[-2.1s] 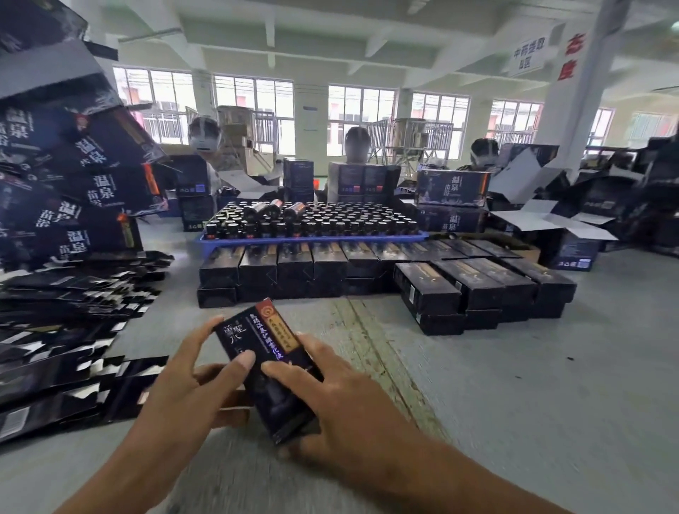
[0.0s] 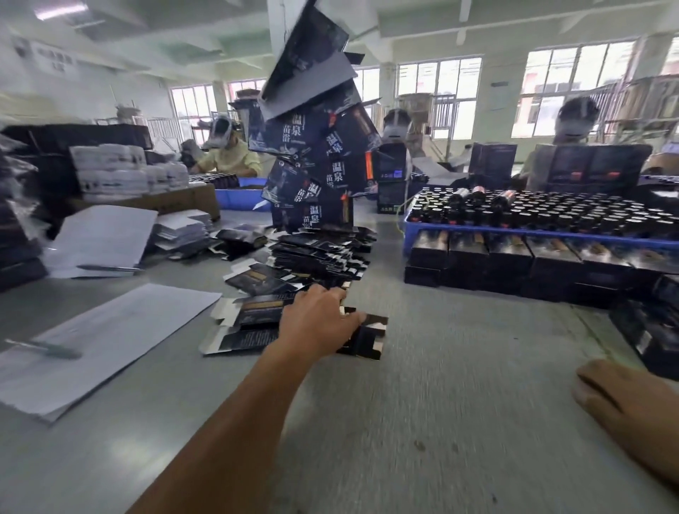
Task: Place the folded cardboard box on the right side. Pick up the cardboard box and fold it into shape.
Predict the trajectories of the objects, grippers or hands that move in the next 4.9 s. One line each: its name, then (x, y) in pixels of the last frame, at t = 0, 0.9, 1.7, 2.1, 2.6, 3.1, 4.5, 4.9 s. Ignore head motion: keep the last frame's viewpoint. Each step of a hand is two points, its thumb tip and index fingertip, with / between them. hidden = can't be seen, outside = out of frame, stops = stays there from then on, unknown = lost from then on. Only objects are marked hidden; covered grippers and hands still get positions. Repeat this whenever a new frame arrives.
black printed cardboard box: hidden hidden (416, 372) (442, 349) (475, 342) (502, 346) (498, 334) (502, 337)

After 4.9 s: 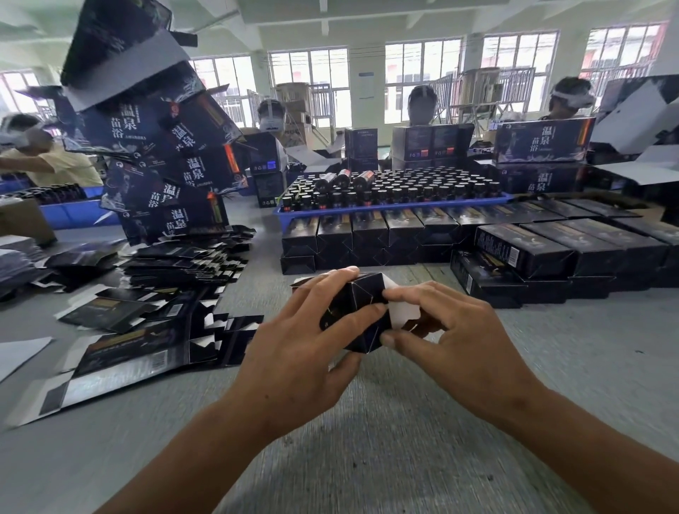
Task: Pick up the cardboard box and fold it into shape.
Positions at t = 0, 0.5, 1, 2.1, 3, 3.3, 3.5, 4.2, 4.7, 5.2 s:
black printed cardboard box: (345, 312) (346, 310) (357, 315) (367, 272) (380, 328) (379, 328) (378, 330) (372, 340) stops
left hand: (356, 349)/(372, 302) (356, 349)/(371, 297) (375, 353)/(367, 269) (342, 308)/(321, 249) (366, 333)/(355, 297) (358, 314)/(344, 267) (351, 316)/(354, 274) (345, 305)/(347, 285) (340, 292)/(345, 283) (340, 296)/(356, 280)
right hand: (383, 338)/(380, 289) (402, 307)/(389, 277) (391, 315)/(388, 307) (405, 326)/(406, 275) (402, 308)/(405, 273) (401, 307)/(409, 269) (400, 304)/(398, 254) (404, 299)/(405, 279) (413, 290)/(395, 265) (413, 293)/(393, 271)

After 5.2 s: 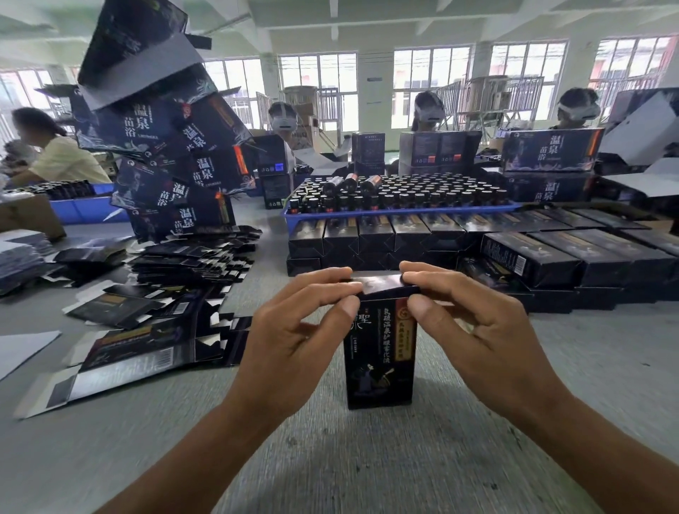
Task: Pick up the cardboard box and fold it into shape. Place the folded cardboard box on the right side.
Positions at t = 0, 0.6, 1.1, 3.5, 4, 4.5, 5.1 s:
black printed cardboard box: (380, 344) (379, 343) (371, 325) (487, 259) stops
black printed cardboard box: (136, 355) (136, 355) (136, 355) (150, 350) (152, 346) (153, 334) (294, 321)
left hand: (349, 299)/(365, 284) (353, 304)/(359, 282) (368, 341)/(333, 263) (200, 373)/(199, 341) (201, 371)/(192, 330) (202, 359)/(173, 297) (348, 349)/(322, 282)
right hand: (421, 299)/(402, 276) (416, 297)/(406, 283) (397, 331)/(407, 258) (414, 363)/(412, 342) (412, 358)/(404, 336) (410, 352)/(404, 332) (398, 323)/(397, 311)

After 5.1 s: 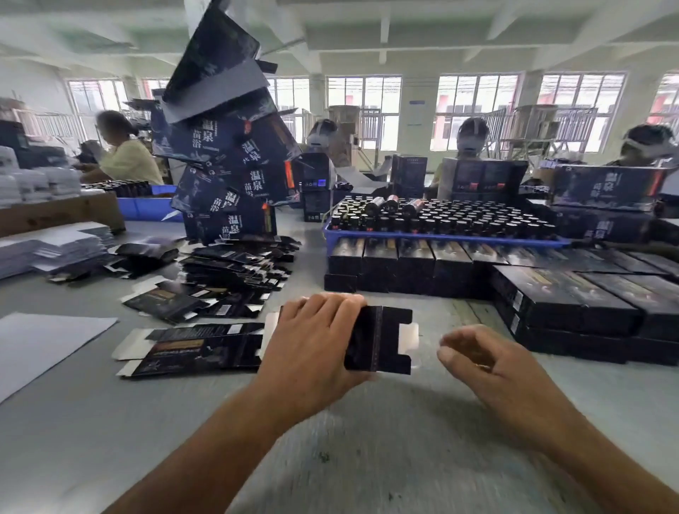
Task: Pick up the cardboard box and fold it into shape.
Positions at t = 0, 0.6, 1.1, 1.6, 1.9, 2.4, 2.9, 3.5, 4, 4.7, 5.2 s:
black printed cardboard box: (339, 338) (405, 341) (424, 335) (436, 335) (429, 335) (424, 339) (421, 331) (425, 338) (436, 338) (442, 349) (443, 347)
left hand: (386, 371)/(365, 302) (428, 401)/(393, 299) (431, 383)/(436, 313) (427, 380)/(431, 317) (417, 381)/(422, 325) (406, 385)/(417, 331) (400, 366)/(410, 313) (407, 373)/(419, 328) (422, 376)/(410, 289) (432, 388)/(419, 300) (425, 384)/(414, 296)
right hand: (439, 352)/(437, 339) (448, 339)/(438, 335) (449, 335)/(445, 306) (447, 336)/(445, 291) (453, 333)/(466, 293) (451, 342)/(435, 313) (414, 380)/(416, 314) (426, 365)/(437, 313) (438, 342)/(434, 309) (436, 350)/(440, 339) (438, 346)/(441, 331)

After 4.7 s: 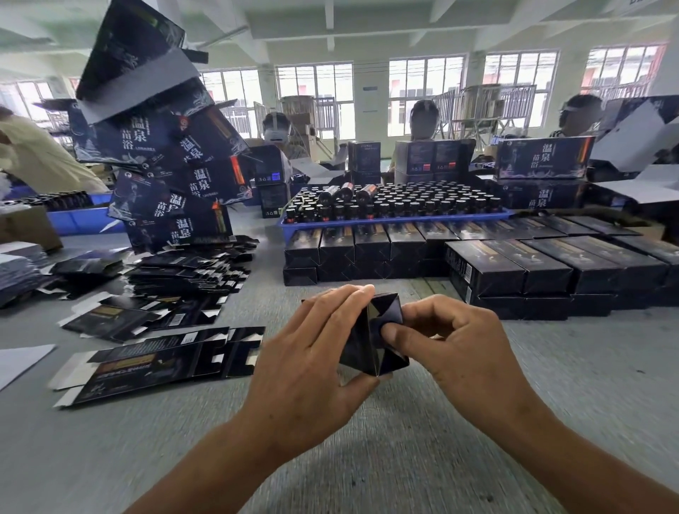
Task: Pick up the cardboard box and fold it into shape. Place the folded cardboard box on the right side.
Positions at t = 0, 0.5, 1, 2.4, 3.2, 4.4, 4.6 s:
black printed cardboard box: (361, 334) (359, 331) (375, 289) (366, 349) (367, 351) (366, 341) (360, 338)
left hand: (383, 370)/(364, 285) (377, 368)/(359, 281) (343, 306)/(312, 260) (342, 307)/(352, 295) (340, 300)/(350, 297) (359, 343)/(339, 273) (347, 336)/(314, 263)
right hand: (386, 332)/(389, 321) (387, 328)/(388, 314) (400, 345)/(396, 305) (405, 310)/(382, 281) (409, 305)/(392, 283) (386, 331)/(394, 267) (374, 351)/(387, 289)

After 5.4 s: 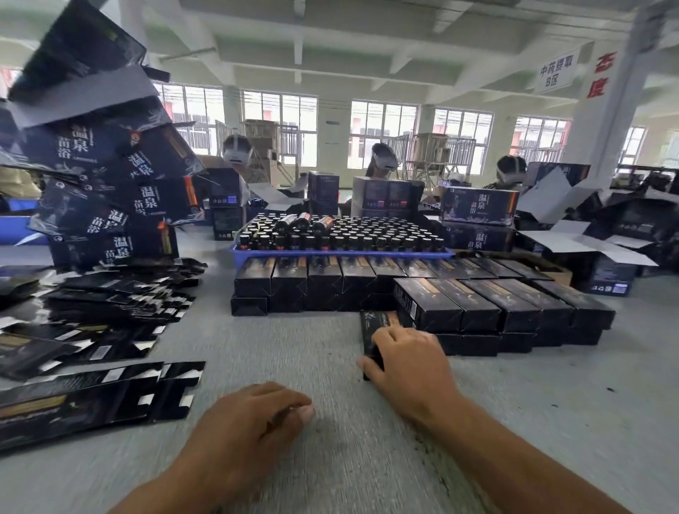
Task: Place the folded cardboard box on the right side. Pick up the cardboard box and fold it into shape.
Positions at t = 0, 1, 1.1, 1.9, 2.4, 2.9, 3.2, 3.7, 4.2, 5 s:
black printed cardboard box: (69, 403) (51, 412) (50, 411) (54, 415) (61, 399) (199, 378) (241, 393) (265, 392) (268, 387) (262, 383)
left hand: (310, 402)/(318, 399) (178, 378)/(148, 350) (174, 389)/(144, 356) (135, 440)/(127, 378) (148, 410)/(129, 348) (265, 401)/(258, 316) (290, 421)/(290, 334) (302, 422)/(325, 347) (298, 420)/(314, 354) (287, 406)/(305, 350)
right hand: (356, 354)/(372, 343) (345, 398)/(351, 400) (346, 397)/(350, 399) (343, 399)/(345, 401) (344, 399)/(345, 394) (333, 368)/(337, 363) (321, 374)/(323, 371) (331, 361)/(324, 332) (331, 363)/(329, 331) (303, 414)/(312, 328)

